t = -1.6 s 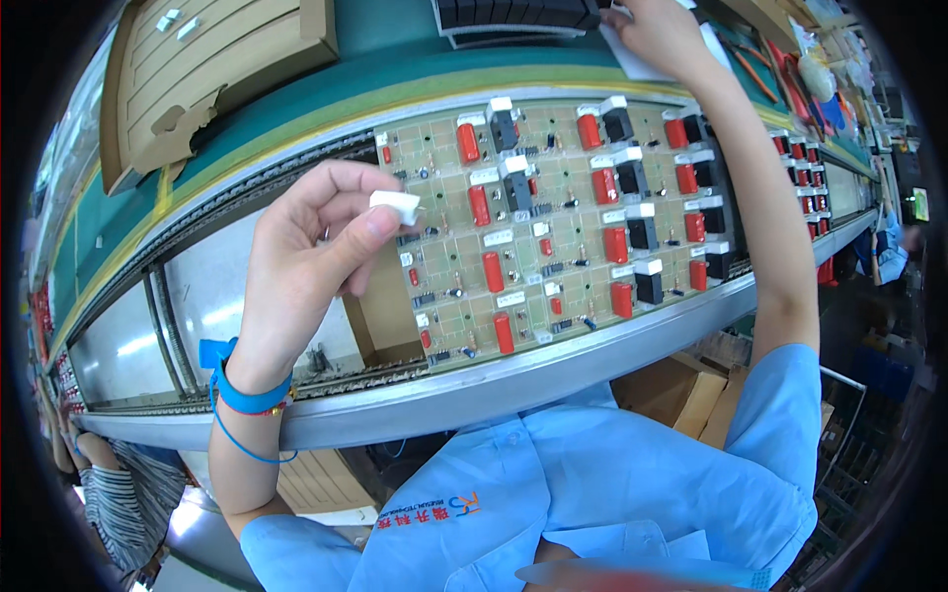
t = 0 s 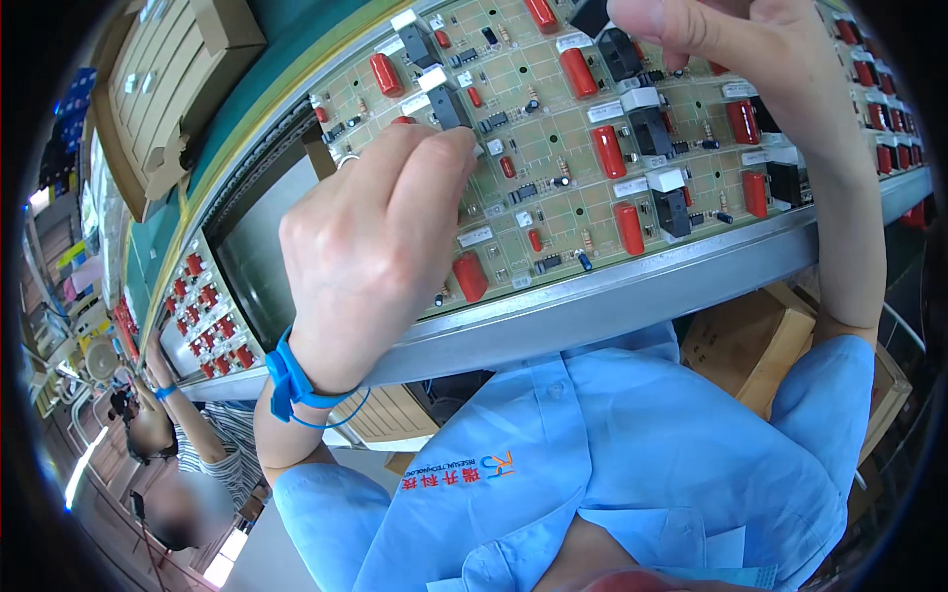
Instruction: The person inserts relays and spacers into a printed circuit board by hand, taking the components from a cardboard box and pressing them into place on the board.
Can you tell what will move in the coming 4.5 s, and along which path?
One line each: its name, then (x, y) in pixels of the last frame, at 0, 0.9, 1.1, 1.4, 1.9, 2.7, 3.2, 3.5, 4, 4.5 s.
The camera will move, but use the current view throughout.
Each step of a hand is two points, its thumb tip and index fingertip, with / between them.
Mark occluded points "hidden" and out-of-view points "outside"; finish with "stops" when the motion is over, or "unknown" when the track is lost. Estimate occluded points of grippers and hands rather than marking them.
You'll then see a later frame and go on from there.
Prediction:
white rectangular spacer: hidden hidden hidden (344, 175) (314, 183) (334, 183) (384, 184) (462, 229) (493, 224) (494, 227)
black relay: (590, 15) (571, 40) (571, 63) (515, 179) (508, 181) stops
left hand: (442, 174)/(457, 152) (447, 175)/(466, 150) (429, 187)/(438, 152) (380, 186)/(371, 140) (306, 185)/(330, 102) (333, 189)/(360, 151) (387, 205)/(390, 156) (450, 247)/(432, 213) (470, 241)/(468, 222) (464, 244)/(468, 227)
right hand: (610, 10)/outside (685, 71)/(616, 11) (587, 81)/(553, 43) (560, 189)/(507, 160) (553, 198)/(502, 181) (541, 112)/(470, 100) unknown

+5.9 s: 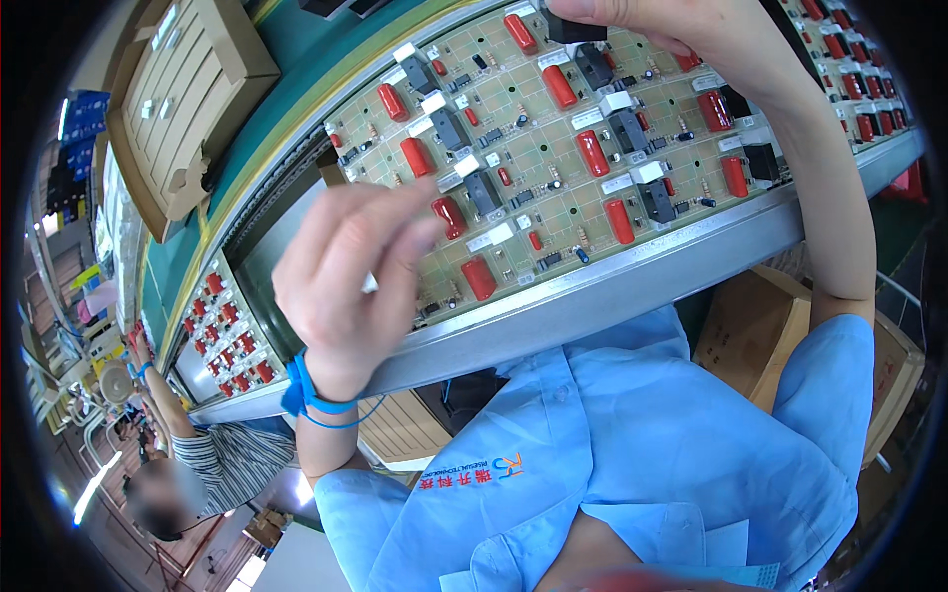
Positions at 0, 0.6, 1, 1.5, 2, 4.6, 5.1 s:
black relay: (575, 25) (566, 237) (511, 261) (500, 271) (520, 232) (524, 246) (524, 246)
left hand: (436, 220)/(426, 186) (369, 204)/(367, 190) (475, 309)/(450, 288) (472, 309)/(440, 289) (462, 287)/(432, 259) unknown
right hand: outside/(563, 3) (590, 261)/(561, 198) (548, 303)/(508, 244) (523, 297)/(482, 270) (540, 277)/(517, 216) (550, 298)/(471, 287) (537, 327)/(488, 306)

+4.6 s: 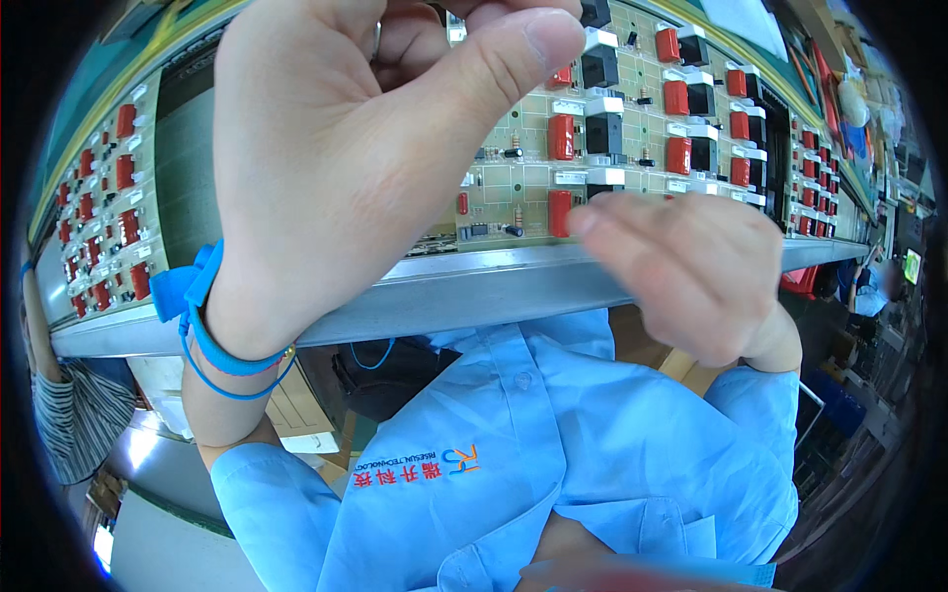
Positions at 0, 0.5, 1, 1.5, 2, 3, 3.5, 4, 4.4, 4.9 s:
circuit board panel with red capacitors: (641, 115) (641, 115) (641, 115) (641, 115) (641, 115) (749, 148) (732, 143) stops
right hand: (640, 252)/(597, 212) (619, 278)/(598, 240) (435, 219)/(444, 197) (428, 169)/(442, 160) (440, 154)/(454, 142) (716, 151)/(704, 131) outside outside outside outside

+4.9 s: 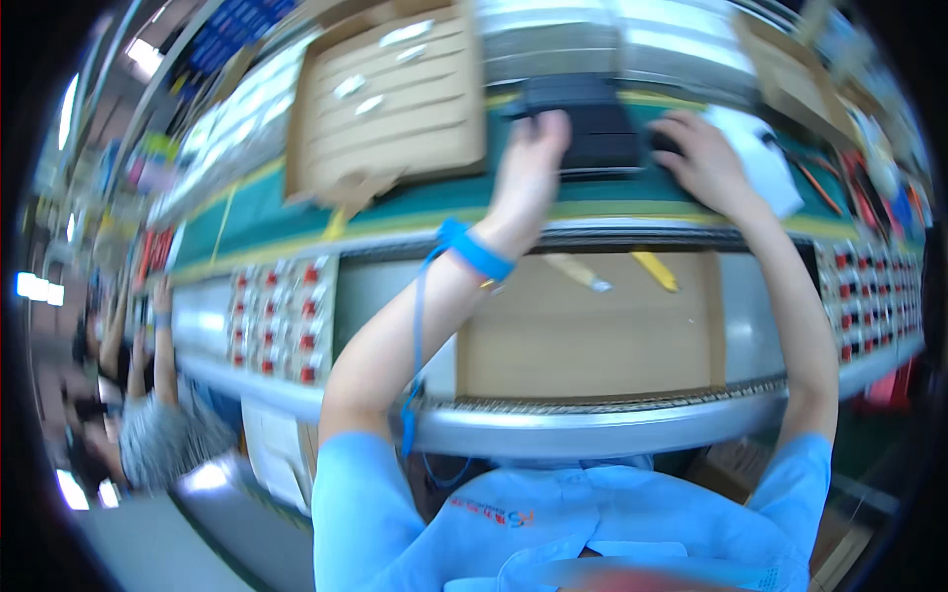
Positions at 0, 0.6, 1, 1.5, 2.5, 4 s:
circuit board panel with red capacitors: (279, 320) (279, 320) (302, 318) (300, 333) (415, 353) (415, 353)
tray of black relays: (578, 124) (403, 131) stops
handful of black relays: hidden hidden hidden hidden (644, 126) (677, 129)
handful of white spacers: (350, 87) (350, 87) (350, 87) (350, 87) (268, 119) (269, 119)
left hand: (557, 113)/(564, 112) (180, 301)/(179, 295) (217, 321)/(215, 330) (217, 326)/(224, 326) (274, 118)/(261, 118) (240, 119)/(260, 127)
right hand: (665, 154)/(658, 127) (684, 151)/(680, 131) (693, 153)/(686, 132) (628, 117)/(619, 85) (658, 101)/(625, 95) (690, 129)/(662, 102)

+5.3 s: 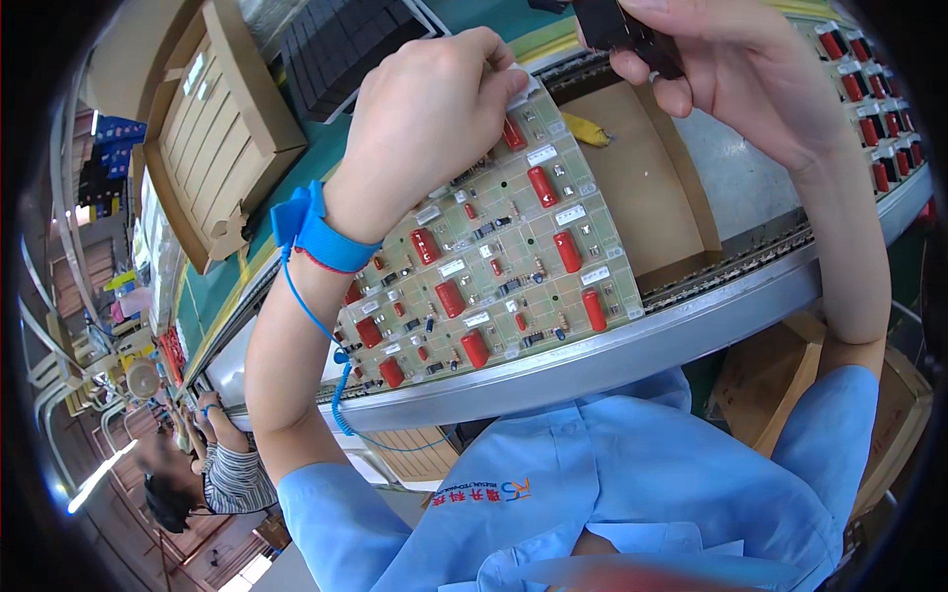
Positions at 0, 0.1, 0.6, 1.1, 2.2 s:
handful of black relays: (625, 30) (623, 41) (639, 55) (578, 66) (657, 42)
left hand: (519, 80)/(501, 79) (516, 79)/(499, 70) (527, 83)/(506, 75) (510, 103)/(470, 88) (240, 267)/(250, 230)
right hand: (735, 34)/outside (730, 23)/outside outside (665, 23)/outside (664, 8)/outside

